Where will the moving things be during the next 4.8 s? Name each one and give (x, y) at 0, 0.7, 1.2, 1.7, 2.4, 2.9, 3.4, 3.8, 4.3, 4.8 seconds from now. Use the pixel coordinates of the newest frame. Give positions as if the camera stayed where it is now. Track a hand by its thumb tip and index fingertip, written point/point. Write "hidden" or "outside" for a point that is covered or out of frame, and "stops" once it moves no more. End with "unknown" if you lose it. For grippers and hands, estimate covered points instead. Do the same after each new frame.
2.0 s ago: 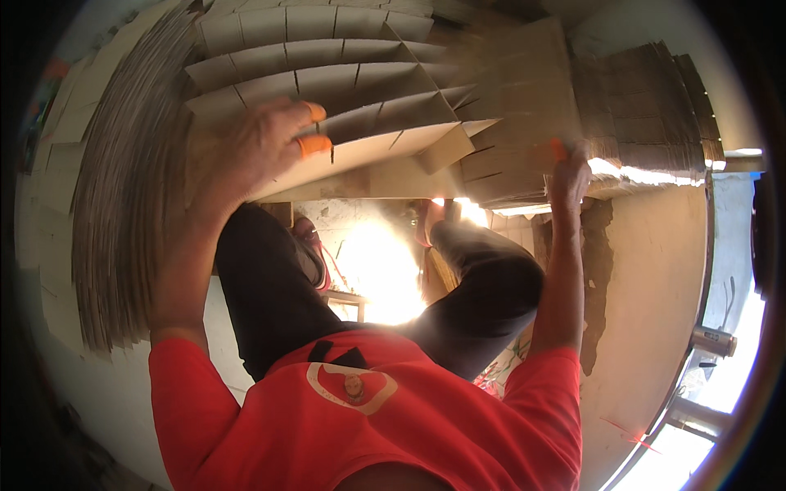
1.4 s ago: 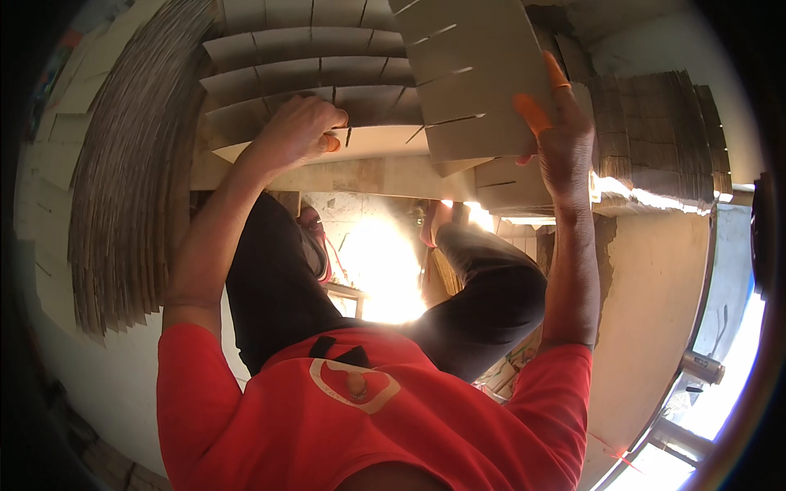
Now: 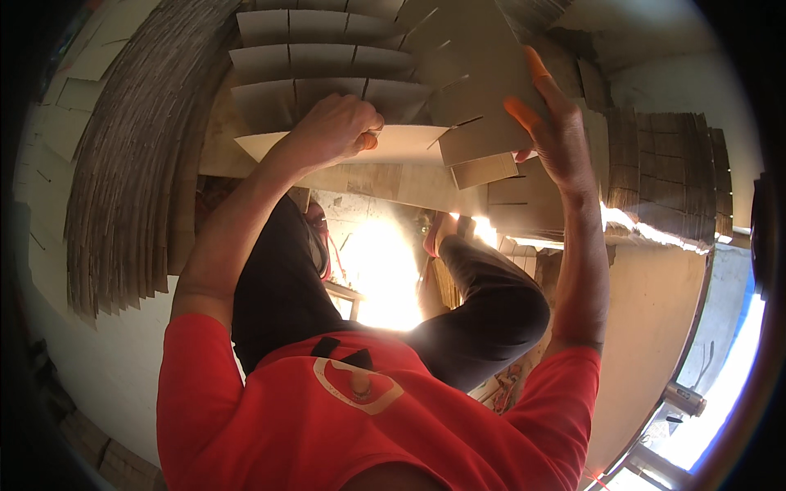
cardboard divider grid: (338, 83) (351, 85) (386, 101) (401, 112) (355, 110) (322, 100) (314, 99) (320, 93) (340, 97) (359, 102)
short slotted cardboard strip: (467, 76) (448, 88) (437, 115) (443, 122) (440, 122) hidden hidden hidden (441, 115) (438, 99)
short slotted cardboard strip: hidden hidden hidden (534, 167) (543, 83) (433, 70) (418, 72) (413, 69) (380, 73) (371, 93)
left hand: (366, 141)/(366, 137) (370, 138)/(372, 136) (372, 151)/(372, 145) (337, 153)/(339, 126) (325, 150)/(325, 137) (334, 152)/(334, 145) (332, 147)/(334, 144) (335, 143)/(335, 137) (340, 141)/(340, 133) (339, 141)/(340, 131)
right hand: (514, 105)/(522, 57) (470, 122)/(469, 72) (450, 165)/(453, 113) (543, 189)/(571, 175) (586, 124)/(627, 89) (477, 94)/(493, 41) (462, 94)/(469, 35) (456, 86)/(456, 43) (407, 112)/(404, 62) (395, 140)/(397, 94)

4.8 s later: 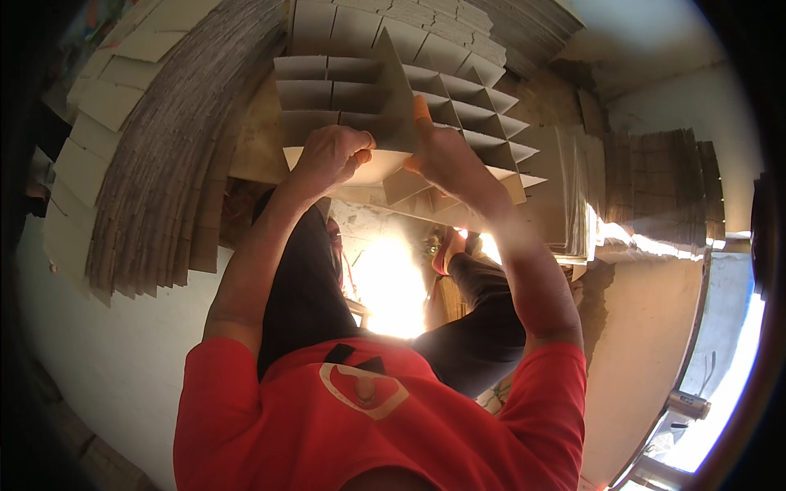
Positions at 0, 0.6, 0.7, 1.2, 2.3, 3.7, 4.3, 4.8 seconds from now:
cardboard divider grid: (387, 120) (409, 121) (406, 122) (405, 130) (336, 107) (410, 119) (393, 116) (393, 126)
short slotted cardboard strip: (397, 113) (399, 128) (401, 127) (399, 125) hidden (408, 113) (401, 110) (411, 121)
short slotted cardboard strip: hidden hidden hidden (538, 193) (387, 68) (346, 100) (337, 106) (350, 117)
left hand: (367, 155)/(367, 145) (364, 155)/(367, 137) (362, 155)/(365, 132) (316, 164)/(300, 129) (309, 150)/(305, 140) (303, 144)/(302, 137) (303, 147)/(302, 137) (329, 167)/(311, 126)
right hand: (416, 155)/(419, 115) (427, 152)/(431, 139) (482, 154)/(489, 139) (550, 213)/(574, 202) (446, 105)/(464, 54) (366, 126)/(368, 113) (361, 135)/(354, 103) (450, 85)/(487, 58)

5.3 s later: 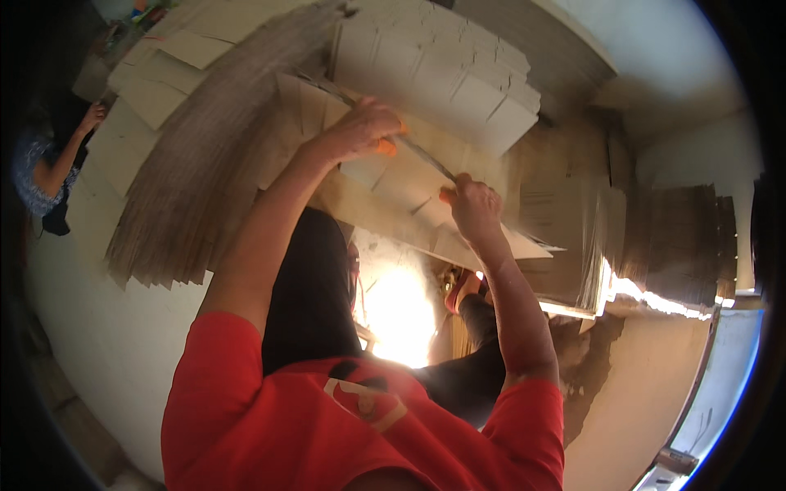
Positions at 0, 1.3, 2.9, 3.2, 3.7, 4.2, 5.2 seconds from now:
cardboard divider grid: (411, 172) (160, 125) hidden hidden hidden hidden hidden
short slotted cardboard strip: hidden (538, 251) (566, 149) (565, 153) (560, 157) (553, 155) (558, 128)
long slotted cardboard strip: hidden hidden (423, 116) (416, 120) (423, 128) (424, 152) (442, 183)
left hand: (386, 151)/(404, 133) (219, 106)/(209, 87) (474, 128)/(482, 130) (477, 139)/(485, 142) (479, 148)/(489, 150) (483, 182)/(493, 180) (488, 136)/(499, 116)
right hand: (445, 195)/(459, 187) (576, 267)/(601, 266) (572, 187)/(603, 172) (570, 188)/(600, 174) (567, 191)/(598, 174) (558, 195)/(584, 175) (548, 198)/(562, 186)

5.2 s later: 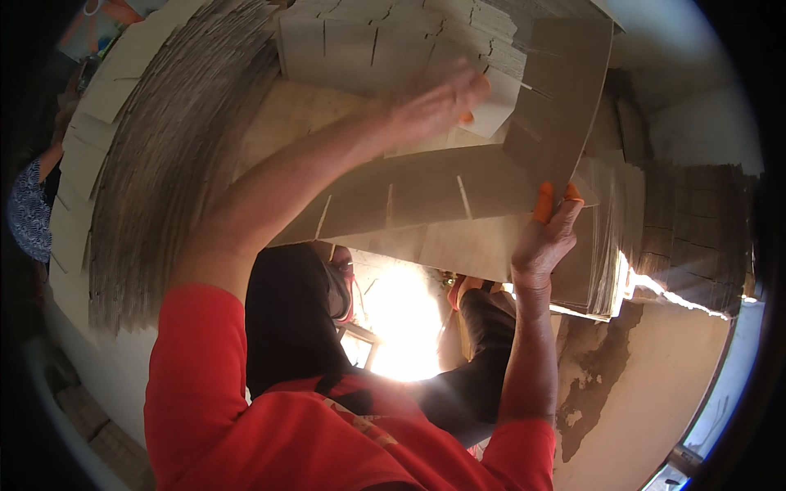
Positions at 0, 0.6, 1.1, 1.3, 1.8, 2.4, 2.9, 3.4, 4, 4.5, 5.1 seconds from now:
short slotted cardboard strip: (559, 104) (556, 111) (558, 113) (557, 118) (549, 121) (542, 124) (541, 120) (531, 108) (533, 109) (531, 117) (526, 118)
long slotted cardboard strip: (418, 188) (433, 192) (434, 199) (434, 200) (434, 201) (430, 209) (429, 212) (434, 223) (433, 223) stops
long slotted cardboard strip: hidden (394, 55) (392, 48) (391, 50) (385, 91) (404, 117) (434, 147) (442, 172) (441, 174) stops
long slotted cardboard strip: hidden hidden hidden hidden hidden hidden hidden (397, 57) (389, 80) (418, 98) (445, 120)
left hand: (471, 121)/(482, 95) (441, 64)/(452, 59) (445, 55)/(453, 52) (448, 61)/(452, 62) (444, 100)/(449, 98) (468, 120)/(472, 122) (482, 110)/(478, 84) (444, 55)/(453, 47) (453, 79)/(458, 75) (474, 99)/(481, 100) (480, 73)/(476, 55)
right hand: (551, 195)/(568, 180) (554, 190)/(593, 163) (553, 194)/(592, 164) (552, 193)/(593, 166) (552, 194)/(589, 165) (544, 203)/(573, 169) (540, 207)/(573, 172) (537, 191)/(566, 161) (539, 194)/(567, 162) (536, 207)/(548, 174) (531, 205)/(550, 174)

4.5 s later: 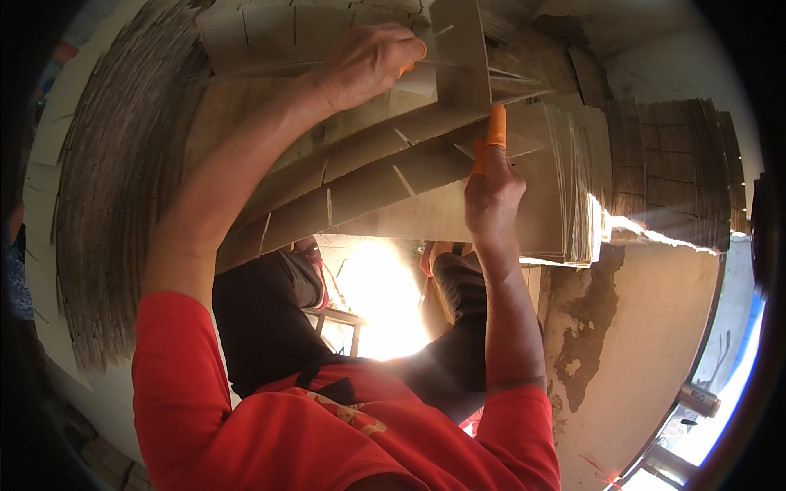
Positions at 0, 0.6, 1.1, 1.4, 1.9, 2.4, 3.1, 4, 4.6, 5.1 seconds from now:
short slotted cardboard strip: (463, 64) (457, 65) (453, 44) (454, 43) (460, 49) (463, 54) (455, 121) (463, 150) (467, 164) (457, 213)
long slotted cardboard strip: (375, 187) (368, 190) (372, 199) (368, 203) (373, 208) (376, 214) (380, 213) (374, 197) (371, 203) (340, 197)
long slotted cardboard strip: (375, 141) (368, 144) (372, 159) (370, 161) (373, 167) (376, 174) (379, 182) (375, 159) (360, 168) (339, 160)
long slotted cardboard strip: (338, 68) (369, 83) (368, 117) (365, 121) (369, 129) (369, 136) (374, 149) (364, 125) (356, 133) (332, 124)
long slotted cardboard strip: hidden hidden (317, 37) (308, 44) (312, 49) (323, 56) (348, 93) (351, 93) (335, 99) (308, 89)
short slotted cardboard strip: hidden hidden hidden hidden hidden hidden hidden (534, 179) (543, 154) (520, 129)
left hand: (398, 57)/(405, 57) (399, 28)/(394, 12) (368, 18)/(371, 7) (363, 22)/(366, 18) (379, 31)/(379, 29) (383, 29)/(383, 28) (392, 75)/(388, 63) (278, 119)/(288, 115) (312, 171)/(305, 140) (302, 137)/(301, 122)
right hand: (485, 157)/(491, 120) (479, 156)/(493, 119) (482, 156)/(497, 113) (479, 159)/(495, 117) (479, 162)/(501, 125) (486, 183)/(500, 141) (488, 193)/(484, 145) (548, 204)/(571, 191) (578, 191)/(576, 202) (574, 174)/(595, 144)

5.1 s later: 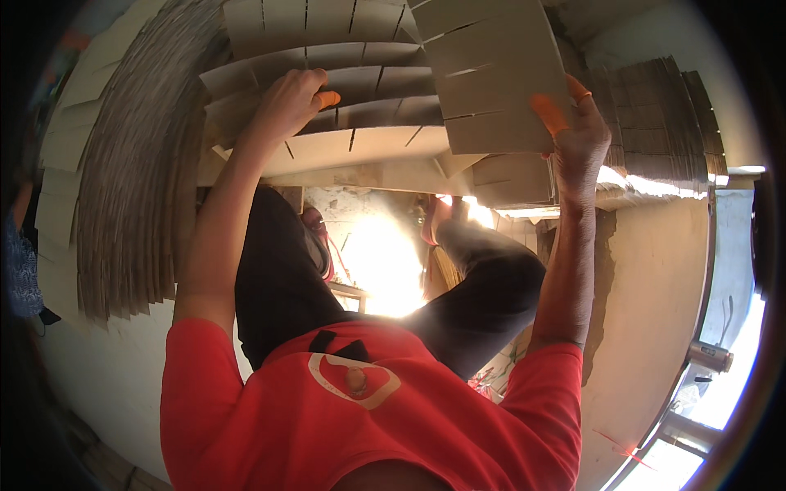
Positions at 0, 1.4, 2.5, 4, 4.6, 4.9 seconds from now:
short slotted cardboard strip: (452, 157) (455, 159) hidden (453, 101) hidden hidden
long slotted cardboard strip: (350, 147) (342, 150) (338, 153) (353, 150) (334, 155) (331, 157)
long slotted cardboard strip: (350, 115) (323, 110) (332, 121) (347, 116) (311, 119) (295, 122)
long slotted cardboard strip: (344, 86) (317, 78) (321, 93) (338, 86) (295, 94) (277, 97)
long slotted cardboard strip: (325, 58) (311, 55) (298, 66) (328, 61) (281, 71) (260, 74)
short slotted cardboard strip: (494, 71) (443, 79) (401, 80) (396, 101) hidden hidden
short slotted cardboard strip: hidden hidden hidden (519, 112) (443, 46) (370, 70)
left hand: (319, 96)/(318, 85) (366, 141)/(362, 132) (333, 76)/(334, 75) (291, 148)/(293, 129) (314, 156)/(315, 141) (314, 154)/(317, 145)
right hand: (540, 98)/(554, 78) (488, 94)/(505, 56) (447, 124)/(446, 73) (542, 146)/(557, 158) (508, 68)/(529, 16) (415, 76)/(420, 23)

